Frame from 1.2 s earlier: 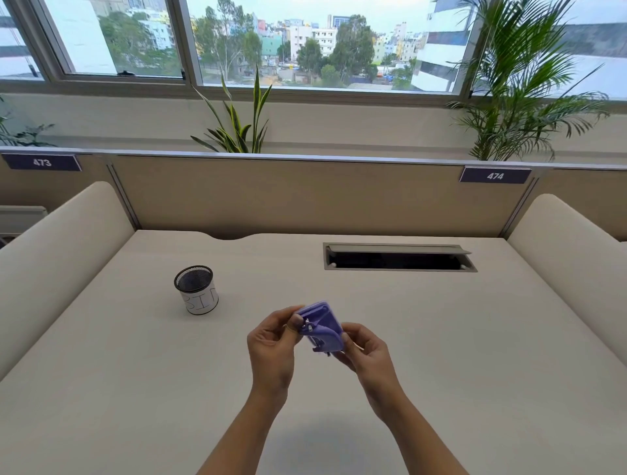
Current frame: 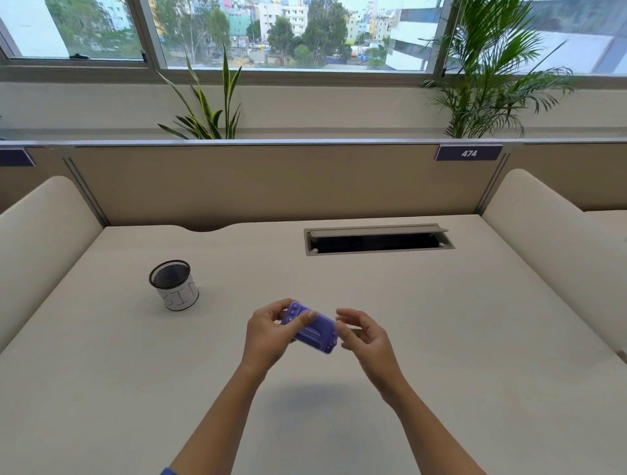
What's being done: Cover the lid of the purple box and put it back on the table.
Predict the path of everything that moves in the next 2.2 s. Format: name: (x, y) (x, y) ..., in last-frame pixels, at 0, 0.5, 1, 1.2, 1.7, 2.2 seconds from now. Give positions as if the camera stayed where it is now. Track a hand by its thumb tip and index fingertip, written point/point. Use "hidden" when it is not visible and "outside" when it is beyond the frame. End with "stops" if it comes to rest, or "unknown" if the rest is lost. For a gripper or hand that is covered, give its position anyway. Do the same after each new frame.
small purple plastic box: (312, 327) (348, 329) (430, 279) (455, 280) (486, 279) (483, 276)
left hand: (314, 310)/(306, 309) (351, 309)/(343, 306) (384, 313)/(372, 287) (388, 322)/(380, 294) (380, 337)/(378, 309) (379, 338)/(379, 309)
right hand: (335, 324)/(336, 313) (346, 350)/(353, 307) (420, 296)/(436, 277) (445, 294)/(457, 284) (477, 290)/(493, 287) (475, 286)/(493, 281)

